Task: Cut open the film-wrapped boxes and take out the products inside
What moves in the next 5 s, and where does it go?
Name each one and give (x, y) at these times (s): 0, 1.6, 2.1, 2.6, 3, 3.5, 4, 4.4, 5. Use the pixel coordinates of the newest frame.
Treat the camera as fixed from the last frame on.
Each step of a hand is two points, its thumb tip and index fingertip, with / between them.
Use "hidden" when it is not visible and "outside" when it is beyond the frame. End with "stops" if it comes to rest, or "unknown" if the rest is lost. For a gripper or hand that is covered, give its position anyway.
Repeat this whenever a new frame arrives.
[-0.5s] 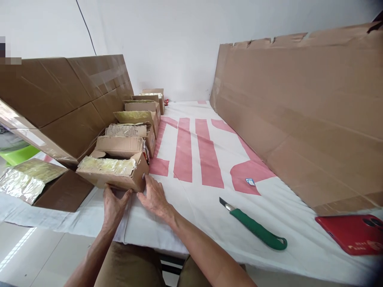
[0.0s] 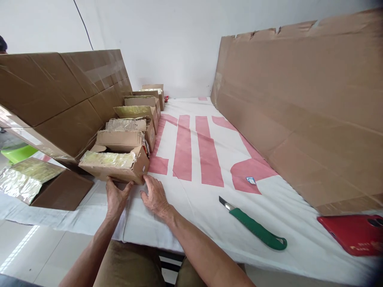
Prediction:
cardboard box with yellowish film wrap: (45, 183) (45, 183) (19, 211) (120, 222) (179, 200) (180, 200) (182, 198) (184, 199) (180, 204)
green utility knife: (254, 225) (254, 225) (254, 225) (254, 225) (254, 225) (254, 225) (248, 223) (270, 215) (183, 182)
left hand: (132, 181)/(117, 173) (6, 177)/(3, 179) outside (82, 249)/(82, 239) (152, 217)/(144, 205) (153, 208)/(144, 193) (147, 196)/(142, 190) (148, 188)/(147, 190) (146, 188)/(147, 191)
right hand: (143, 192)/(141, 177) (85, 211)/(80, 193) (57, 242)/(74, 204) (155, 255)/(163, 221) (212, 226)/(215, 206) (222, 215)/(221, 201) (244, 225)/(242, 212) (276, 224)/(264, 215) (179, 187)/(175, 185)

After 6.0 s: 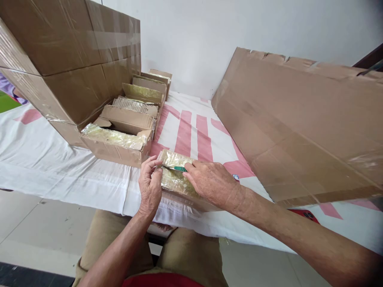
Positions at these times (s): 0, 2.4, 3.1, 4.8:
green utility knife: (181, 169) (272, 195) (252, 199) (270, 202)
left hand: (160, 168)/(161, 163) (159, 169)/(158, 162) (164, 175)/(156, 167) (161, 175)/(160, 167)
right hand: (185, 173)/(190, 173) (279, 200)/(269, 201) (256, 201)/(243, 198) (275, 201)/(270, 206)

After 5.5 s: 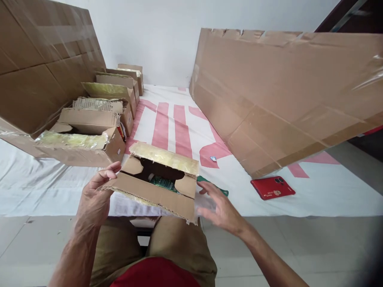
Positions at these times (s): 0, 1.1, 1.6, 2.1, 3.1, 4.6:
cardboard box with yellowish film wrap: (157, 181) (156, 168) (158, 167) (160, 164) stops
green and white drink carton: (162, 183) (162, 183) (162, 183) (156, 170) (163, 127) (65, 200)
left hand: (123, 181)/(111, 180) (115, 185)/(124, 181) (120, 172)/(125, 172) (141, 175)/(144, 175) (145, 175)/(137, 156) (44, 216)/(15, 164)
right hand: (196, 206)/(194, 182) (167, 163)/(165, 152) (170, 158)/(165, 144) (158, 174)/(158, 173) (174, 120)/(172, 103) (135, 187)/(151, 136)

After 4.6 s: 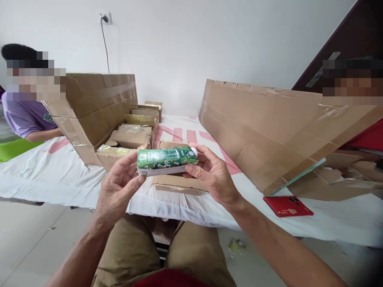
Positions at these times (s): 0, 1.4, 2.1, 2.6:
green and white drink carton: (167, 160) (119, 174) (123, 171) (123, 171)
left hand: (144, 175)/(138, 151) (109, 176)/(111, 172) (123, 179)/(122, 166) (125, 175)/(122, 163)
right hand: (184, 165)/(186, 145) (132, 183)/(132, 174) (135, 198)/(128, 188) (144, 204)/(138, 202)

